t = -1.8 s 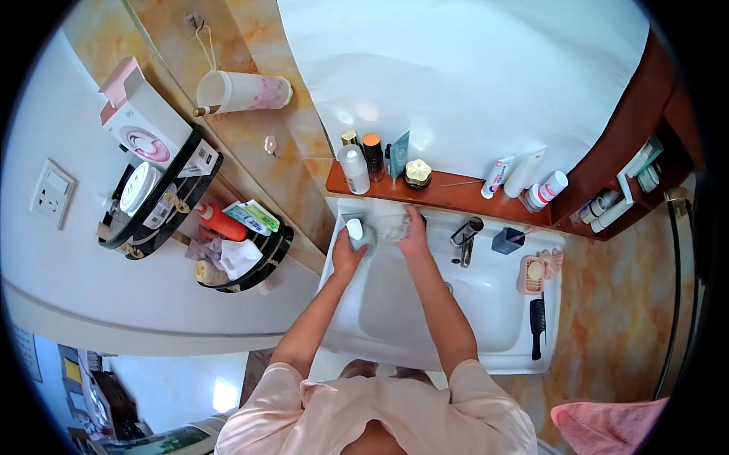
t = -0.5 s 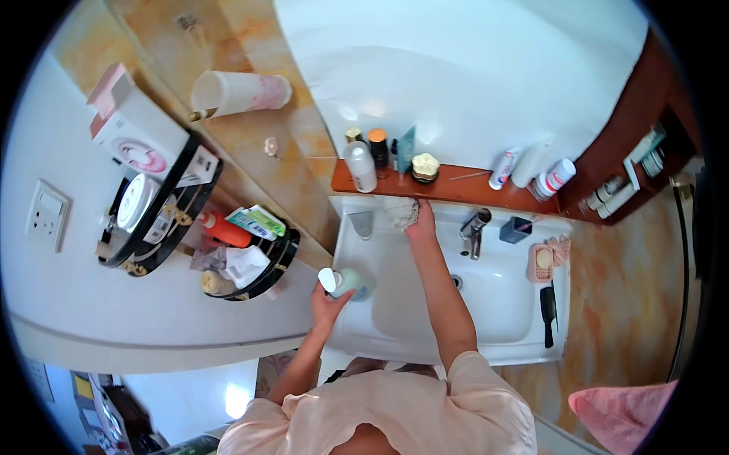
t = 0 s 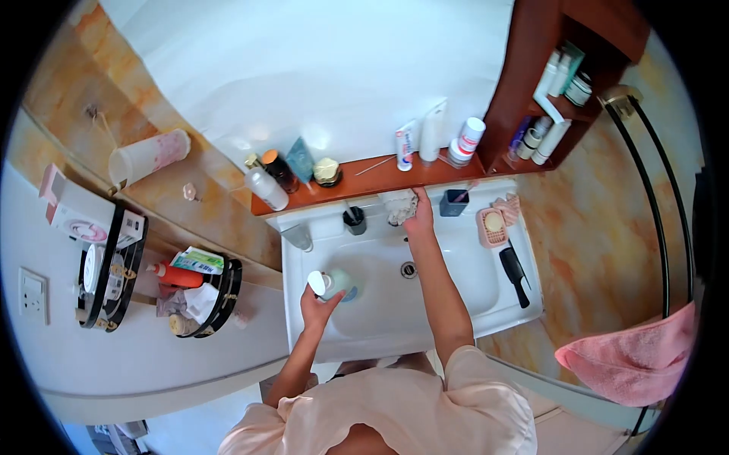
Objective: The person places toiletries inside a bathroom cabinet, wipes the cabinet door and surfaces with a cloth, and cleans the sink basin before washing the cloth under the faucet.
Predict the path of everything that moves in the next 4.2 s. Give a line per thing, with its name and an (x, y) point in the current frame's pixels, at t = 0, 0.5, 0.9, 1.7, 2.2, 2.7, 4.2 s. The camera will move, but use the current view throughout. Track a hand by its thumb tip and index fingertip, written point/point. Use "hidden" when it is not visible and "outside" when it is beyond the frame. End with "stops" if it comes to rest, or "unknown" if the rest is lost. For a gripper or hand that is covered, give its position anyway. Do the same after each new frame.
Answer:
pale green pump bottle: (335, 284) (401, 270) (431, 225) (434, 204) stops
off-white cleaning cloth: (399, 207) (456, 199) (499, 205) (516, 221) (476, 240) (498, 219) (475, 200)
left hand: (343, 293)/(324, 276) (412, 279)/(397, 258) (450, 231)/(438, 212) (452, 216)/(437, 194) (462, 236)/(464, 227) (455, 252)/(450, 235) (418, 287)/(419, 280)
right hand: (414, 184)/(406, 178) (470, 182)/(465, 178) (509, 204)/(502, 196) (528, 223)/(520, 211) (509, 241)/(516, 217) (507, 216)/(505, 208) (493, 187)/(487, 184)

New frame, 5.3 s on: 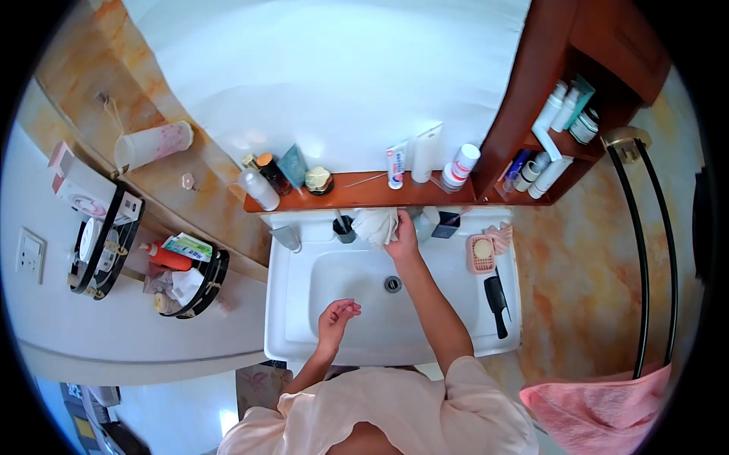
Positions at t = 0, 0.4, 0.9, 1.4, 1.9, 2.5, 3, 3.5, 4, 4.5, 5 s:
off-white cleaning cloth: (376, 225) (311, 228) (258, 222) (303, 224) (355, 218) (412, 216) (446, 213) (508, 214) (519, 224) (524, 258) (487, 296)
left hand: (350, 308)/(354, 301) (302, 314)/(305, 308) (267, 315)/(270, 309) (271, 321)/(274, 315) (300, 320)/(304, 314) (348, 311)/(351, 304) (368, 310)/(371, 304) (388, 309)/(392, 303) (408, 297)/(410, 291) (415, 272)/(416, 270) (383, 248)/(381, 247)
right hand: (394, 208)/(385, 201) (327, 208)/(317, 203) (272, 205)/(263, 202) (319, 202)/(310, 197) (381, 193)/(371, 187) (439, 196)/(431, 187) (482, 203)/(474, 189) (530, 203)/(523, 191) (542, 217)/(535, 206) (544, 258)/(532, 246) (505, 291)/(493, 285)

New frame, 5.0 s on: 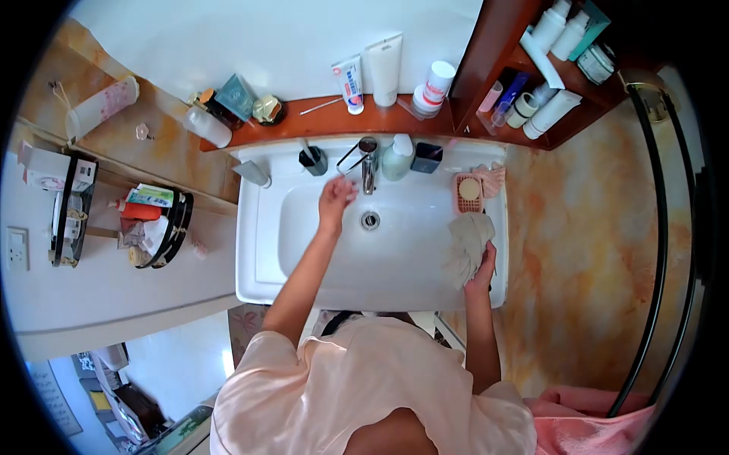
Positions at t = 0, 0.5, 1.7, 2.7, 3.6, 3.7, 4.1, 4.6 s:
off-white cleaning cloth: (468, 245) (452, 260) (437, 263) (272, 260) (268, 254) (268, 255) (287, 252) (333, 252)
left hand: (347, 182)/(347, 180) (342, 163)/(350, 164) (348, 252)/(348, 247) (262, 257)/(267, 251) (256, 252)/(260, 246) (258, 253)/(262, 247) (279, 250)/(282, 245) (333, 242)/(336, 240)
right hand: (489, 242)/(476, 232) (474, 253)/(463, 242) (453, 254)/(444, 248) (337, 243)/(334, 248) (385, 181)/(374, 181) (393, 193)/(382, 190) (382, 197)/(369, 189) (396, 240)/(392, 237)

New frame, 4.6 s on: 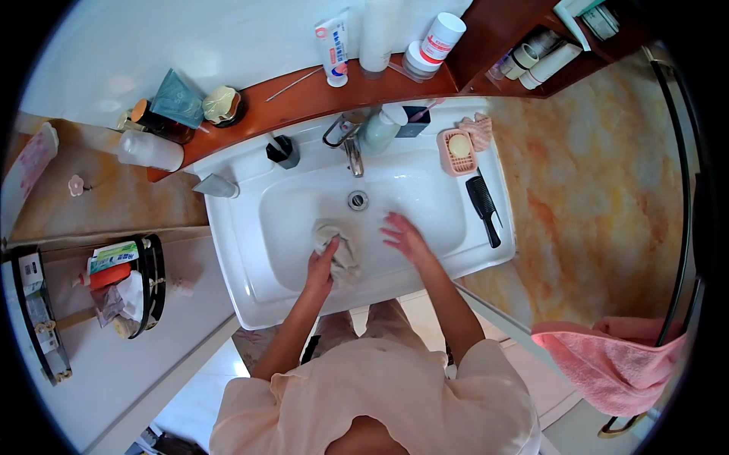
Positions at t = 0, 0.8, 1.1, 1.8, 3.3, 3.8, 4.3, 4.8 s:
off-white cleaning cloth: (336, 250) (399, 211) (393, 194) (428, 179) (342, 245) (391, 207) (405, 220) (364, 204)
left hand: (334, 240)/(334, 235) (354, 244)/(354, 238) (343, 248)/(344, 241) (331, 258)/(333, 252) (307, 266)/(308, 260) (358, 218)/(355, 203) (351, 213)/(356, 202) (352, 216)/(352, 211)
right hand: (397, 217)/(390, 214) (408, 222)/(394, 211) (401, 207)/(394, 192) (436, 191)/(435, 178) (356, 250)/(344, 249) (403, 200)/(401, 191) (422, 210)/(418, 203) (382, 226)/(377, 215)

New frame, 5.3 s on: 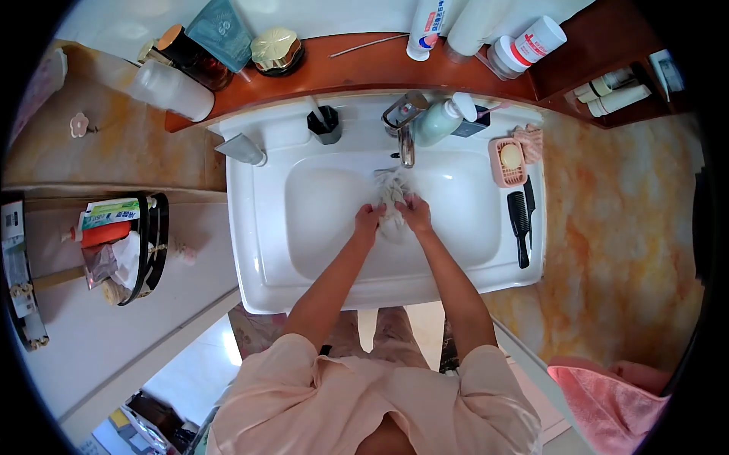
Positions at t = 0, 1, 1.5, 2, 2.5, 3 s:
off-white cleaning cloth: (392, 204) (412, 199) (403, 199) (397, 190) (392, 194) (403, 196)
left hand: (382, 204)/(380, 207) (375, 183)/(363, 177) (397, 183)/(401, 180) (379, 179)/(369, 179) (385, 181)/(398, 178) (397, 184)/(405, 182)
right hand: (397, 205)/(404, 203) (407, 197)/(421, 180) (408, 184)/(411, 183) (409, 198)/(410, 172) (390, 210)/(399, 203) (415, 172)/(412, 181)

